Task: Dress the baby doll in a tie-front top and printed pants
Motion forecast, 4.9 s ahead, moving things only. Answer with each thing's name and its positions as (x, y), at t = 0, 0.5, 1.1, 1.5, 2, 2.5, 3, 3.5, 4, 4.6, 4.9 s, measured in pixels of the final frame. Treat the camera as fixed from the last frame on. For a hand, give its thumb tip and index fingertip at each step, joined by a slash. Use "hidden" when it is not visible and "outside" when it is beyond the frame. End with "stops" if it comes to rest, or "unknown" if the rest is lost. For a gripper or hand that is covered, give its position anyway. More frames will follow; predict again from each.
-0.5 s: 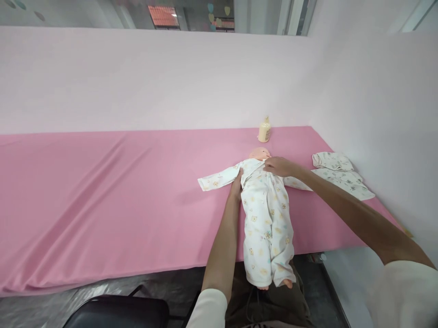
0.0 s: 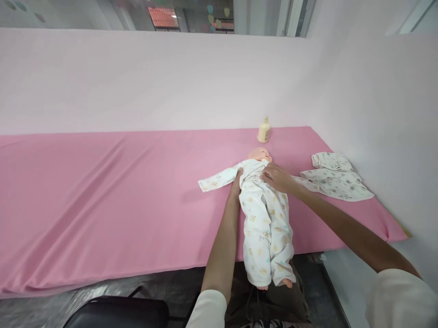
white printed baby top: (260, 176) (260, 178) (266, 181) (268, 185) (267, 185) (263, 187) stops
left hand: (243, 167)/(255, 168) (242, 179)/(243, 180) (249, 173)/(249, 176) (248, 199)/(249, 203) (258, 206)/(253, 211) (237, 203)/(237, 193) (232, 202)/(234, 204) (233, 194)/(233, 193) (235, 193)/(234, 191) (227, 215)/(229, 217) (234, 213)/(235, 207)
right hand: (263, 175)/(265, 179) (280, 184)/(276, 173) (281, 176)/(284, 178) (284, 194)/(284, 194) (288, 197)/(286, 197) (286, 205)/(284, 209) (288, 213)/(286, 214) (287, 215)/(286, 218) (286, 216)/(286, 219) (288, 217)/(288, 220) (288, 216)/(287, 211)

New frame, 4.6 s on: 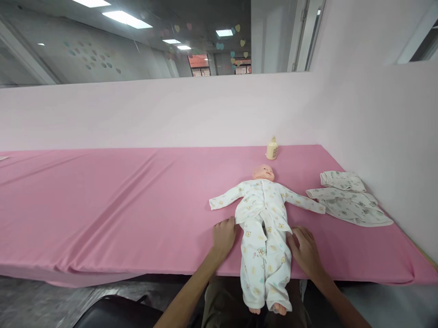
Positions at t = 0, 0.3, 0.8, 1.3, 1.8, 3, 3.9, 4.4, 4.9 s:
left hand: (230, 226)/(232, 229) (236, 224)/(238, 219) (248, 220)/(253, 217) (258, 225)/(263, 221) (260, 227)/(265, 224) (255, 214)/(256, 221) (265, 214)/(269, 203) stops
right hand: (289, 235)/(289, 238) (289, 233)/(289, 228) (279, 223)/(275, 225) (274, 227)/(269, 227) (272, 229)/(269, 231) (277, 203)/(277, 200) (267, 182)/(266, 183) stops

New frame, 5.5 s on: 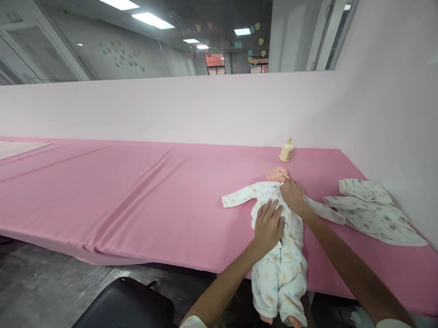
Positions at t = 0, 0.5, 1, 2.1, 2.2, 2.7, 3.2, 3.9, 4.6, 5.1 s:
white printed baby top: (276, 204) (277, 204) (277, 204) (277, 204) (277, 204) (276, 204) (276, 204) (277, 204) (279, 214) (276, 211)
left hand: (280, 218)/(284, 208) (280, 218)/(284, 208) (280, 218)/(284, 208) (280, 218)/(284, 208) (280, 218)/(284, 208) (280, 218)/(283, 208) (280, 218)/(284, 208) (279, 218)/(283, 208) (279, 197)/(282, 194) (279, 189)/(281, 188)

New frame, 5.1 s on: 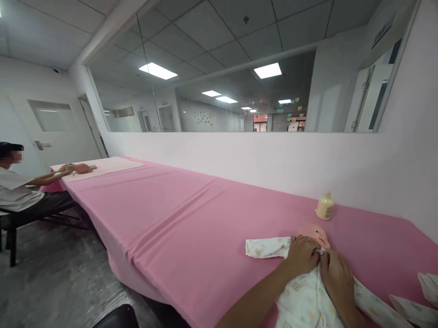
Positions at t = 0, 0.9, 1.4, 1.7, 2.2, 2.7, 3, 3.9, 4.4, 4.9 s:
white printed baby top: (311, 285) (306, 279) (306, 279) (307, 280) (307, 280) (306, 280) (304, 278) (309, 282) stops
left hand: (315, 253)/(318, 251) (310, 250)/(314, 252) (310, 251)/(314, 253) (310, 250)/(315, 252) (310, 251)/(316, 252) (309, 251)/(314, 251) (307, 250)/(308, 252) (312, 262)/(309, 267) (312, 265)/(311, 268) (314, 267)/(317, 273)
right hand: (321, 252)/(321, 256) (317, 251)/(316, 255) (317, 251)/(316, 255) (318, 252)/(316, 257) (318, 253)/(317, 260) (317, 258)/(317, 256) (316, 268)/(314, 268) (324, 265)/(328, 274) (323, 264)/(323, 273) (324, 267)/(324, 275)

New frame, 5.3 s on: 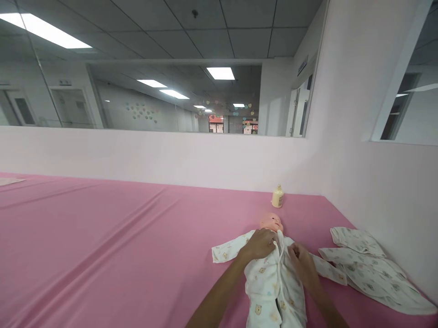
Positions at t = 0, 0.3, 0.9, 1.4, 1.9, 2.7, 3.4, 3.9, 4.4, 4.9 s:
baby doll in printed pants: (275, 285) (275, 285) (275, 285) (275, 285) (275, 285) (275, 285) (275, 285) (275, 285) (301, 283) (317, 288)
white printed baby top: (274, 265) (272, 265) (273, 266) (277, 266) (277, 267) (274, 259) (264, 261) (269, 262) (274, 265) (298, 266)
left hand: (272, 246)/(278, 249) (274, 255)/(274, 257) (278, 263)/(276, 266) (278, 261)/(275, 264) (271, 251)/(269, 257) (250, 233)/(246, 235) (230, 243)/(227, 250) (228, 247)/(228, 249) stops
right hand: (287, 248)/(290, 256) (282, 265)/(282, 270) (286, 262)/(285, 268) (285, 261)/(287, 268) (293, 261)/(293, 268) (268, 243)/(266, 239) (258, 248)/(255, 232) (241, 250)/(237, 247) (247, 241)/(242, 238) (236, 256)/(233, 246)

